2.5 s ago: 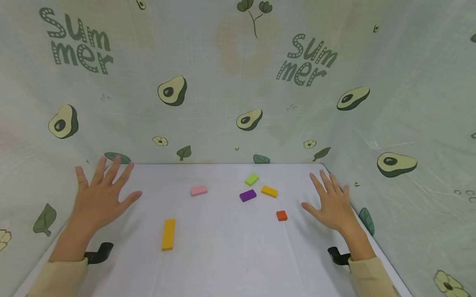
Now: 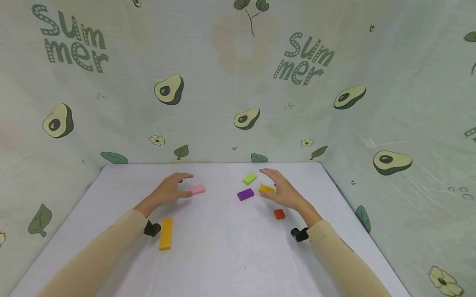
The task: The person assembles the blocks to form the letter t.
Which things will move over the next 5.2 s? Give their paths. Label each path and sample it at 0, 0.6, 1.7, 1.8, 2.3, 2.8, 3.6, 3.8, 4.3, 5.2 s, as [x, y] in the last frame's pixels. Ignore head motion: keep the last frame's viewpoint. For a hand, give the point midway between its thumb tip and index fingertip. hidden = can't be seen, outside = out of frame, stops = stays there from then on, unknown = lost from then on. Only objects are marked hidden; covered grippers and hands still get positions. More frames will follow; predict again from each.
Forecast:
right hand: [262, 183] [258, 183] [253, 185] [252, 186] [248, 189] [245, 194] stops

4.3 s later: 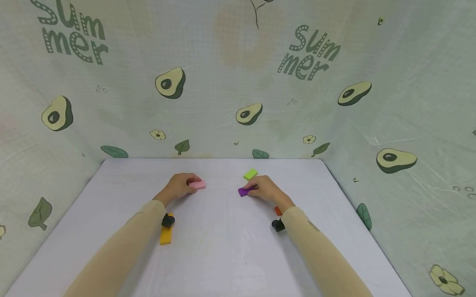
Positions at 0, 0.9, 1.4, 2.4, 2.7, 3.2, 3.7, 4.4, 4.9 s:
pink block: [198, 185] [197, 185] [197, 185] [211, 194] [216, 199] stops
left hand: [198, 187] [197, 187] [198, 187] [213, 197] [217, 201] stops

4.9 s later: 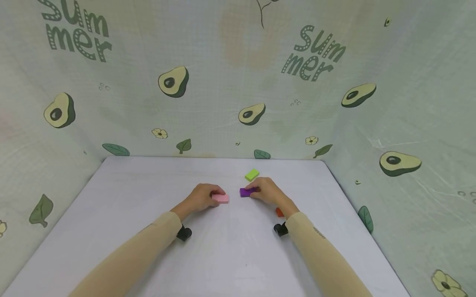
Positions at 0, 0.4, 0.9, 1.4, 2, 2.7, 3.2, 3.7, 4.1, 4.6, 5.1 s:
purple block: [248, 192] [247, 193] [244, 194] [240, 196] [237, 198] stops
right hand: [248, 194] [248, 196] [244, 196] [240, 198] [237, 200] stops

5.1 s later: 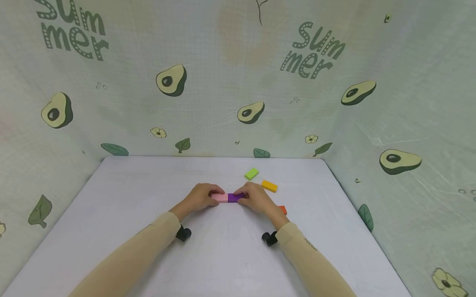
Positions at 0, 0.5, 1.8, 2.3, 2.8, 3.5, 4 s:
right hand: [237, 200] [236, 200] [238, 198] [253, 190] [264, 186] stops

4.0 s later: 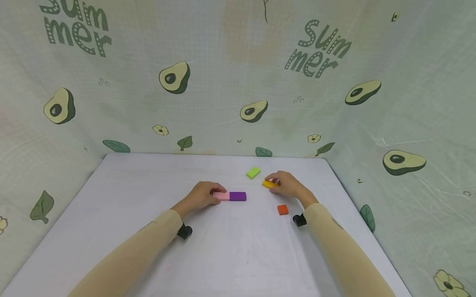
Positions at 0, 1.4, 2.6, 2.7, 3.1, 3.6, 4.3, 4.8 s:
short yellow block: [270, 185] [268, 187] [266, 189] [266, 188] [257, 183] [244, 179] [234, 180] [231, 182]
right hand: [270, 186] [269, 190] [268, 192] [267, 191] [258, 185] [245, 182] [234, 183] [230, 184]

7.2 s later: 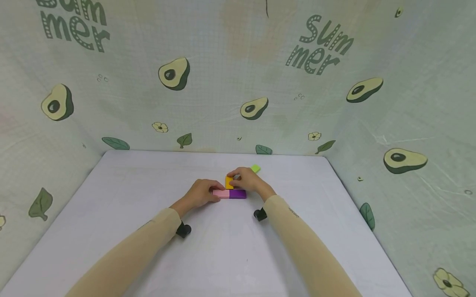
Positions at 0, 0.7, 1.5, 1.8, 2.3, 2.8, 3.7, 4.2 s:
left hand: [223, 196] [223, 196] [222, 196] [223, 196] [223, 196] [223, 196] [221, 193] [207, 188]

